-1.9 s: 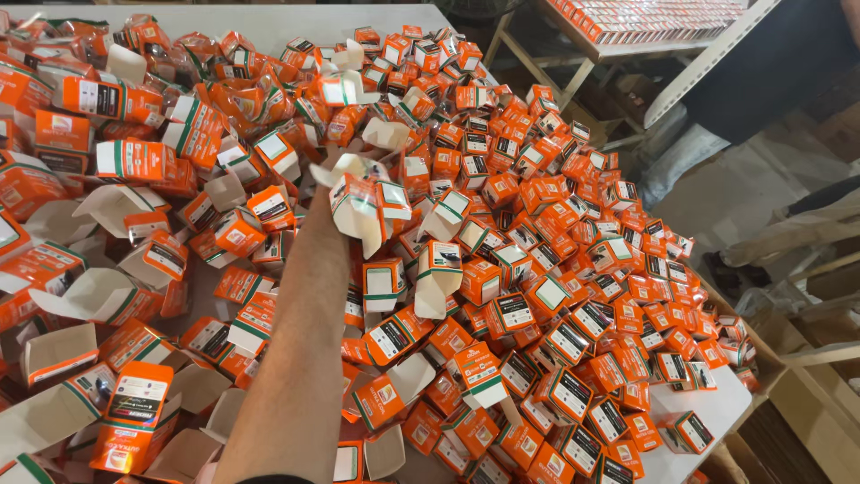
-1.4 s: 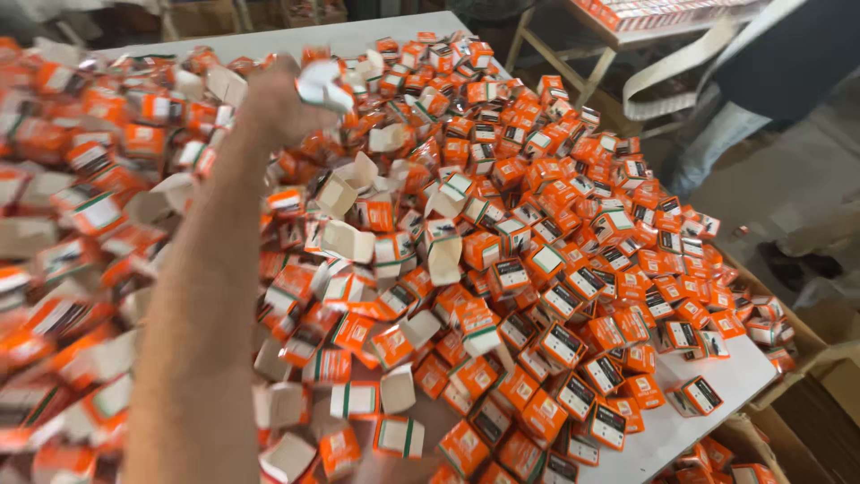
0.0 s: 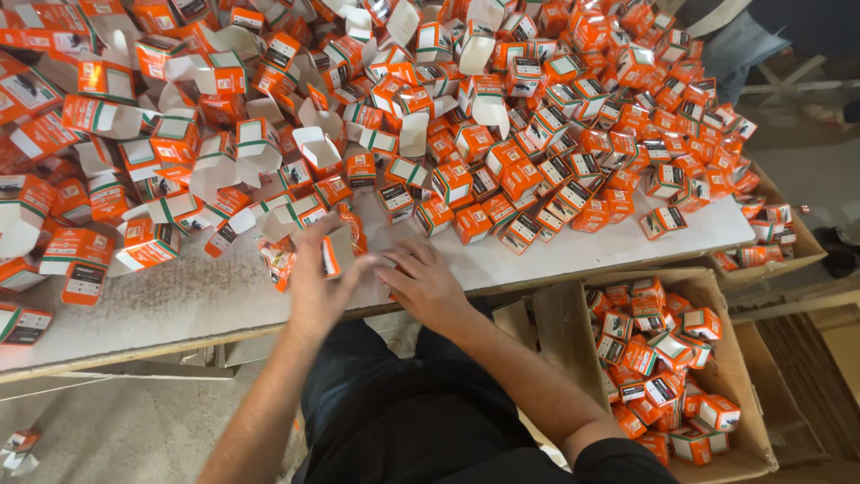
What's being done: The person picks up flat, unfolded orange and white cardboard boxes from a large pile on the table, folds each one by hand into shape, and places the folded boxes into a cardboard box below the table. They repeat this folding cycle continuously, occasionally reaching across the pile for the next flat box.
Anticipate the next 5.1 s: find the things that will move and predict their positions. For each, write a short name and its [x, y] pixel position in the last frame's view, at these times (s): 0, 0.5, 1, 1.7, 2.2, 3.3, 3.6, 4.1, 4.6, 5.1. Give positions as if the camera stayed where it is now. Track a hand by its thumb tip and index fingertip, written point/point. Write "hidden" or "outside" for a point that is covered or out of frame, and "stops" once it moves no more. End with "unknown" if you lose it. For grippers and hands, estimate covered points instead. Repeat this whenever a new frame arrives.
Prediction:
small orange and white carton: [339, 250] [393, 271] [390, 278] [390, 273] [393, 262] [394, 264] [395, 261] [399, 265] [397, 258] [392, 260]
shiny orange packet: hidden hidden hidden [419, 275] [432, 268] [398, 271] [398, 271] [400, 274] hidden hidden
left hand: [368, 260]/[334, 221] [389, 294]/[383, 252] [373, 290]/[385, 267] [395, 298]/[374, 282] [399, 287]/[384, 245] [402, 289]/[387, 249] [404, 291]/[388, 257] [401, 295]/[389, 261] [397, 291]/[389, 265] [394, 293]/[388, 271]
right hand: [397, 292]/[380, 268] [418, 255]/[419, 250] [414, 263]/[410, 248] [411, 261]/[413, 249] [435, 288]/[442, 254] [396, 265]/[398, 253] [404, 281]/[400, 254] [415, 283]/[408, 261] [405, 281]/[396, 255] [404, 282]/[396, 265]

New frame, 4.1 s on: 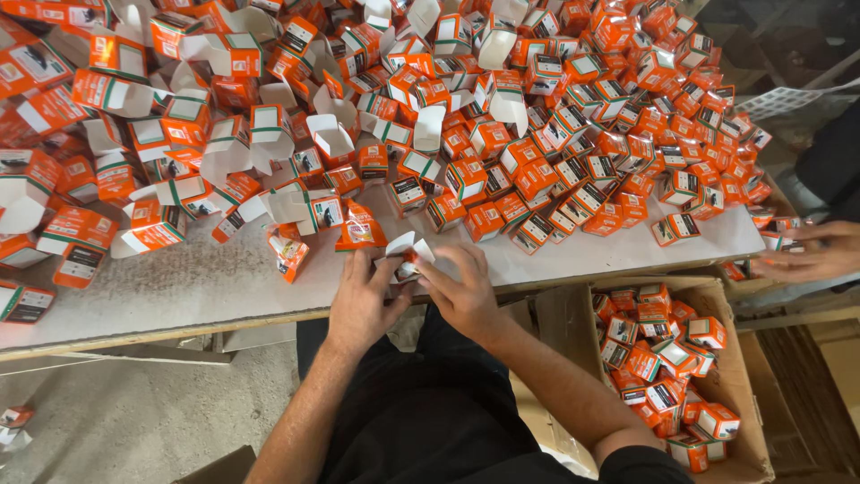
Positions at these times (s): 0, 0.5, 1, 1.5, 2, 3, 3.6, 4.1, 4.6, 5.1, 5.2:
small orange and white carton: [419, 164] [419, 164] [419, 164] [419, 164] [419, 164] [431, 150] [401, 107] [354, 251] [391, 273] [402, 272] [402, 270]
shiny orange packet: [359, 229] [359, 229] [359, 229] [359, 229] [359, 229] [359, 229] [343, 232] [372, 246] [403, 261] [436, 277] [438, 276]
left hand: [407, 290]/[397, 255] [403, 286]/[397, 259] [400, 287]/[395, 265] [398, 292]/[378, 270] [396, 295]/[396, 278] [411, 173]/[437, 149] [402, 128]/[404, 91] [376, 261]/[350, 229] [395, 291]/[382, 256] [391, 285]/[381, 265] [387, 282]/[380, 265]
right hand: [422, 279]/[417, 256] [412, 276]/[404, 250] [411, 277]/[404, 259] [406, 289]/[401, 263] [407, 290]/[402, 274] [515, 234]/[514, 221] [340, 250]/[340, 214] [396, 266]/[383, 251] [399, 306]/[399, 279] [420, 272]/[419, 260] [420, 271]/[419, 260]

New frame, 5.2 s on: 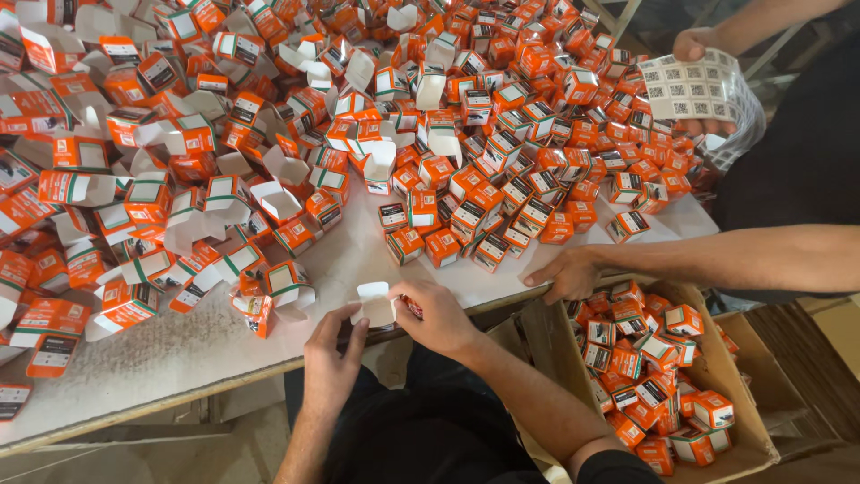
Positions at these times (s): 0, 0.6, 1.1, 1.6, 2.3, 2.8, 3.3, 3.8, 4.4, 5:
small orange and white carton: [375, 307] [375, 303] [374, 302] [371, 292] [378, 297] [378, 295] [385, 304] [377, 304] [450, 220] hidden
shiny orange packet: [410, 307] [409, 308] [392, 304] [375, 301] [379, 309] hidden hidden hidden hidden hidden
shiny orange packet: [253, 309] [253, 309] [253, 309] [253, 309] [253, 309] [253, 309] [253, 309] [253, 309] [281, 314] [308, 319]
open orange carton with green stripe: [288, 282] [288, 282] [288, 282] [288, 282] [288, 282] [288, 282] [288, 282] [288, 282] [284, 275] [313, 278]
left hand: [365, 321]/[357, 305] [365, 326]/[358, 304] [384, 324]/[364, 296] [392, 328]/[367, 278] [387, 328]/[374, 304] [383, 325]/[376, 305] [385, 325]/[368, 309] [382, 327]/[374, 310] [297, 314]/[304, 283] [314, 332]/[297, 321]
right hand: [395, 305]/[393, 294] [396, 301]/[391, 294] [399, 290]/[401, 274] [389, 317]/[377, 292] [388, 316]/[383, 292] [395, 320]/[389, 285] [394, 316]/[389, 290] [391, 324]/[385, 305] [441, 242]/[444, 223] [350, 344]/[338, 294]

